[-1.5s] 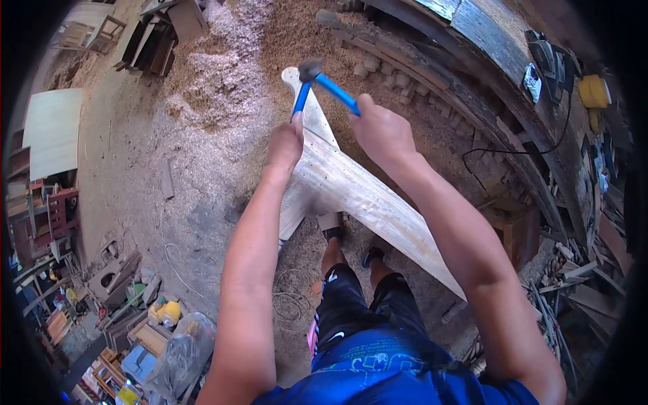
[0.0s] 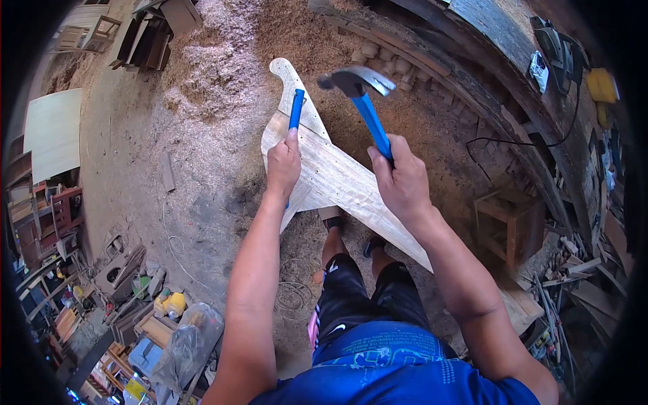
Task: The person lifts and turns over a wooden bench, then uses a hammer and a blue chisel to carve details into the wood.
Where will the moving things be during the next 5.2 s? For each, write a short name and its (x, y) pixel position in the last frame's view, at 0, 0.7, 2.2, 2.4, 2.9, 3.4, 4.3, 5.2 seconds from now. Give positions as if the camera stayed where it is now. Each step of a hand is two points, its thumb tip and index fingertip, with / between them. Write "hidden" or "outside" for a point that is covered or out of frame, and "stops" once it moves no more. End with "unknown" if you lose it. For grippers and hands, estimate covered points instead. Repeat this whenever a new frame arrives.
claw hammer with blue handle: (369, 113) (327, 104) (325, 88) (325, 66) (338, 84) (327, 72) (324, 73) (331, 49)
right hand: (375, 153)/(383, 145) (353, 130)/(362, 122) (349, 117)/(362, 113) (344, 105)/(359, 99) (355, 126)/(368, 121) (346, 117)/(360, 109) (341, 114)/(353, 102) (341, 101)/(355, 94)

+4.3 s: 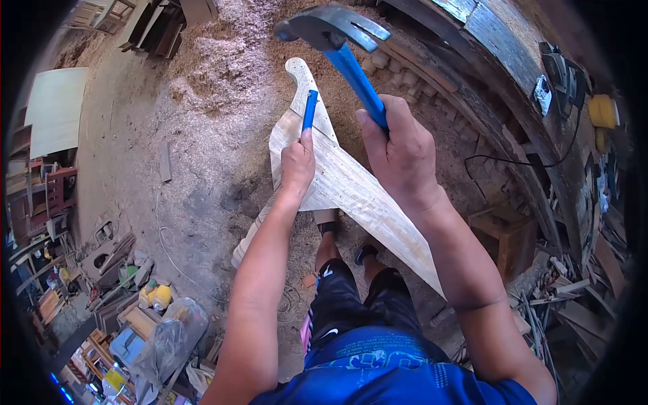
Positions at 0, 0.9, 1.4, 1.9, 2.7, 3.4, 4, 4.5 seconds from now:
claw hammer with blue handle: (353, 75) (363, 53) (359, 112) (391, 140) (381, 140) (363, 126) (359, 123) (355, 129)
blue chisel: (307, 125) (308, 124) (303, 124) (312, 140) (314, 143) stops
left hand: (308, 129)/(307, 151) (309, 129)/(308, 151) (302, 129)/(310, 156) (311, 146)/(313, 168) (312, 149)/(314, 172) (316, 149)/(313, 168) stops
right hand: (364, 115)/(377, 105) (366, 104)/(380, 99) (372, 145)/(384, 144) (394, 176)/(404, 173) (389, 175)/(398, 170) (378, 150)/(388, 146) (380, 156)/(388, 155) (379, 159)/(390, 159)

